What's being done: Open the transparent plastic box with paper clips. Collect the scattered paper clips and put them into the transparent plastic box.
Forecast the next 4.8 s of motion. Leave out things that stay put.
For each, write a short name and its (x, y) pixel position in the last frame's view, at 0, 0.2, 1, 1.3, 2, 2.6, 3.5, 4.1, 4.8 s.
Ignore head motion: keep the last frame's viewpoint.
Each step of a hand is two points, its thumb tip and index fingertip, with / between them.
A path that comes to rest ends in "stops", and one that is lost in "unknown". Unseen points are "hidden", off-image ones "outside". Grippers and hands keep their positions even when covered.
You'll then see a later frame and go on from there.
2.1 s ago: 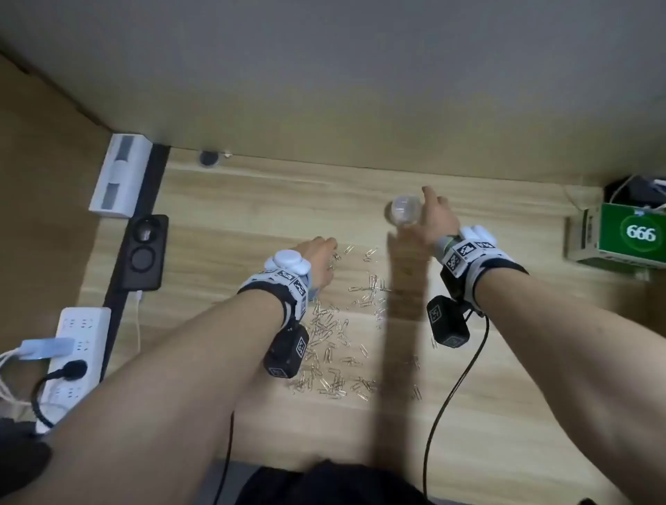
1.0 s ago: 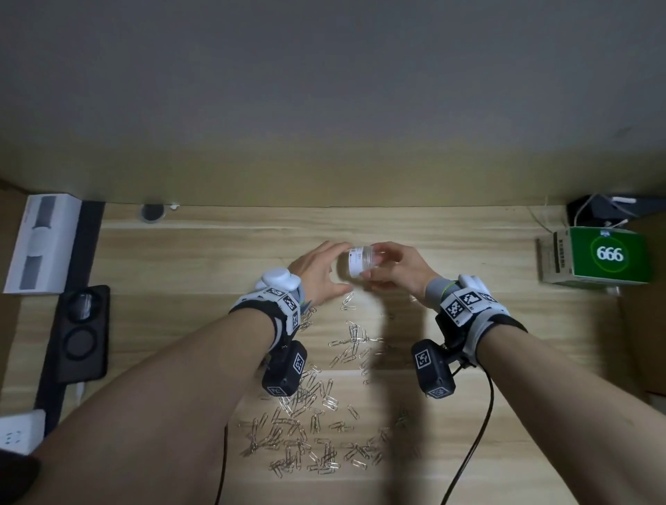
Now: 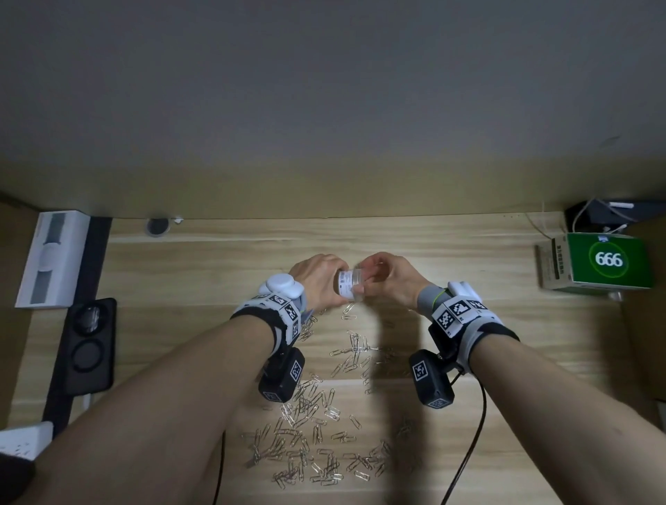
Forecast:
small round transparent plastic box: (348, 283) (348, 281) (343, 282) (333, 280) (303, 270) stops
round transparent plastic lid: (359, 283) (358, 281) (354, 281) (346, 275) (369, 263) (362, 261) stops
pile of silver paper clips: (314, 429) (314, 429) (314, 429) (314, 429) (314, 429) (314, 429) (280, 412) (280, 434) (280, 434)
left hand: (353, 298)/(346, 278) (354, 293)/(344, 281) (353, 292)/(344, 281) (344, 295)/(334, 281) (309, 287)/(296, 246) (261, 353)/(245, 313) (269, 449)/(264, 431) (278, 392)/(276, 397) (294, 271)/(295, 270)
right hand: (358, 293)/(363, 272) (360, 290)/(372, 264) (348, 275)/(358, 285) (341, 288)/(340, 269) (362, 279)/(371, 256) (382, 330)/(400, 306) (308, 414)/(306, 413) (318, 385)/(321, 390) (323, 277)/(322, 274)

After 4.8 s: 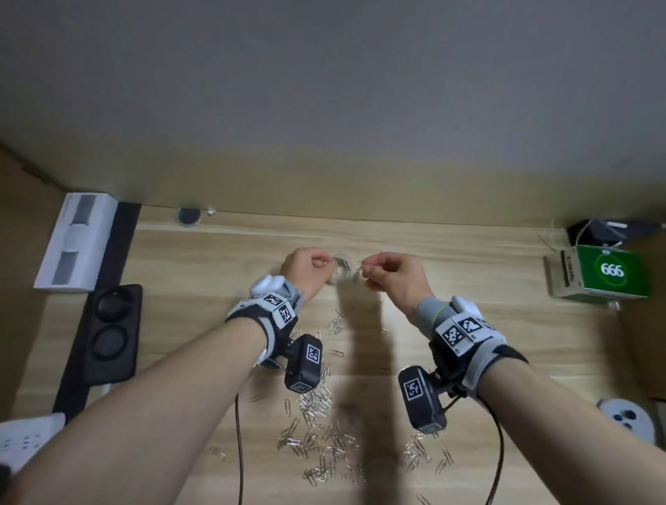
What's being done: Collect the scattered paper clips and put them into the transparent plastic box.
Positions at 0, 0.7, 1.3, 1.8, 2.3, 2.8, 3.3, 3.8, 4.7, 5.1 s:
pile of silver paper clips: (323, 432) (323, 432) (328, 425) (361, 441) (305, 439) (338, 435) (326, 439) stops
left hand: (333, 265)/(335, 264) (287, 304)/(295, 304) (303, 397)/(296, 358) (352, 455)/(352, 410) (289, 480)/(283, 411) (329, 428)/(319, 392) (325, 384)/(316, 395) (343, 257)/(338, 255) (317, 273)/(325, 266) (282, 290)/(292, 285)
right hand: (366, 270)/(365, 267) (354, 272)/(345, 270) (412, 375)/(419, 376) (403, 441)/(436, 412) (320, 430)/(327, 404) (364, 411)/(367, 410) (365, 381)/(369, 377) (369, 295)/(371, 291) (361, 272)/(362, 265) (341, 267)/(344, 263)

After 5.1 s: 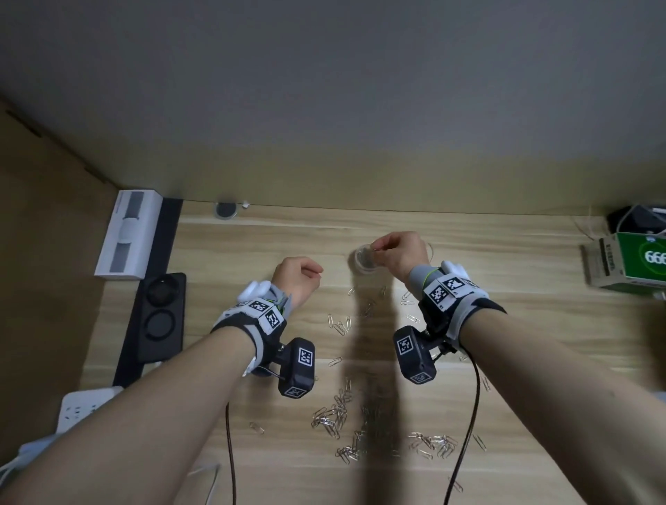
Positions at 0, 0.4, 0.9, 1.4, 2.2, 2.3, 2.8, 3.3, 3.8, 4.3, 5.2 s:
pile of silver paper clips: (352, 419) (352, 419) (352, 419) (352, 419) (357, 407) (358, 405) (380, 416) (367, 407) stops
left hand: (314, 278)/(324, 273) (317, 283)/(327, 279) (335, 336)/(338, 317) (345, 401)/(350, 380) (339, 420)/(338, 403) (338, 415)/(340, 403) (355, 394)/(359, 389) (370, 319)/(372, 316) (376, 252)/(382, 249) (330, 260)/(345, 261) (316, 350)/(326, 348)
right hand: (371, 256)/(374, 252) (377, 248)/(364, 242) (404, 300)/(394, 296) (414, 381)/(419, 358) (380, 418)/(380, 411) (384, 417)/(382, 416) (409, 390)/(411, 389) (429, 333)/(426, 332) (415, 281)/(416, 280) (379, 255)/(376, 253) (419, 330)/(416, 333)

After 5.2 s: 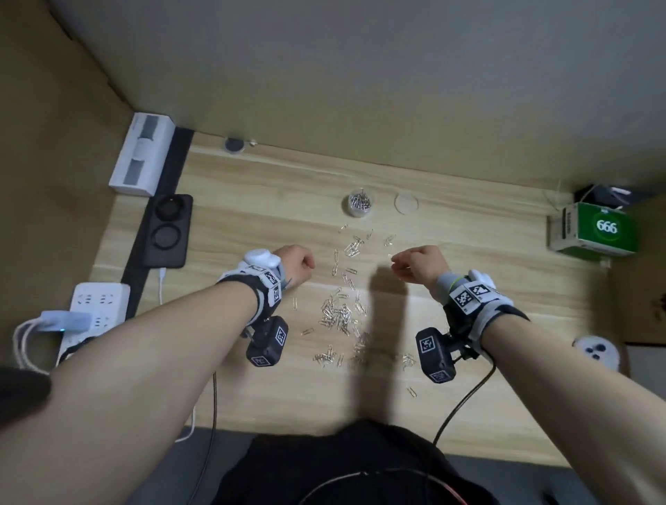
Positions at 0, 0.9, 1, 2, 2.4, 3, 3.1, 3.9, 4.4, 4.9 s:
pile of silver paper clips: (340, 317) (370, 330) (370, 333) (363, 333) (347, 320) (340, 317) (344, 317) (346, 316) (346, 326) (335, 317)
left hand: (306, 270)/(315, 271) (370, 337)/(368, 334) (367, 337)/(366, 334) (337, 369)/(337, 369) (306, 363)/(308, 364) (265, 326)/(266, 328) (281, 323)/(283, 325) (317, 313)/(308, 283) (317, 333)/(330, 310) (308, 362)/(307, 314)
right hand: (397, 262)/(394, 265) (451, 360)/(447, 353) (442, 358)/(436, 350) (417, 377)/(410, 395) (377, 344)/(367, 358) (356, 320)/(350, 336) (360, 328)/(355, 345) (369, 330)/(367, 348) (372, 367)/(367, 380) (349, 326)/(343, 328)

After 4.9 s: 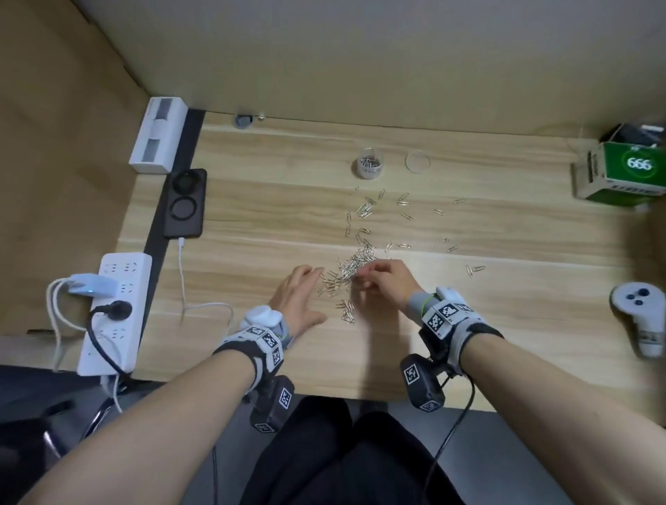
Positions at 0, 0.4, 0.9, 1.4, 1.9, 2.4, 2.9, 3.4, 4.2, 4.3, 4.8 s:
pile of silver paper clips: (351, 272) (364, 266) (370, 262) (338, 274) (359, 271) stops
left hand: (326, 318)/(322, 271) (360, 294)/(357, 246) (354, 270)/(350, 265) (334, 250)/(332, 243) (366, 177)/(362, 170) (378, 149)/(379, 142) (359, 140)/(367, 139) (357, 145)/(372, 140) (352, 196)/(352, 172) (360, 204)/(361, 179) (339, 212)/(353, 190)
right hand: (366, 280)/(359, 280) (407, 293)/(420, 274) (372, 283)/(381, 251) (369, 268)/(365, 264) (399, 214)/(399, 215) (400, 182)/(401, 174) (381, 157)/(384, 154) (396, 139)/(391, 141) (402, 202)/(392, 173) (401, 207)/(392, 179) (392, 174)/(385, 158)

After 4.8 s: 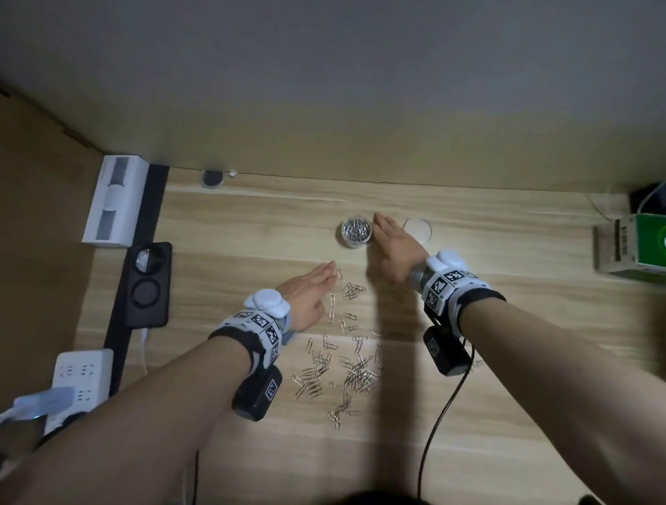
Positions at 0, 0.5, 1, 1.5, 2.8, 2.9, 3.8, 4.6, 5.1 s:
pile of silver paper clips: (339, 373) (339, 373) (357, 370) (352, 366) (350, 366) (336, 362) (342, 373) (339, 361) (361, 372)
left hand: (319, 300)/(335, 268) (338, 307)/(341, 268) (358, 307)/(364, 273) (334, 338)/(352, 304) (321, 371)/(336, 336) (299, 372)/(310, 336) (329, 403)/(335, 351) (329, 391)/(336, 355) (350, 372)/(346, 361)
right hand: (379, 256)/(373, 225) (391, 331)/(366, 300) (457, 309)/(474, 272) (379, 324)/(384, 279) (382, 347)/(406, 310) (363, 347)/(384, 308) (352, 406)/(365, 355) (355, 370)/(360, 365) (383, 362)/(393, 359)

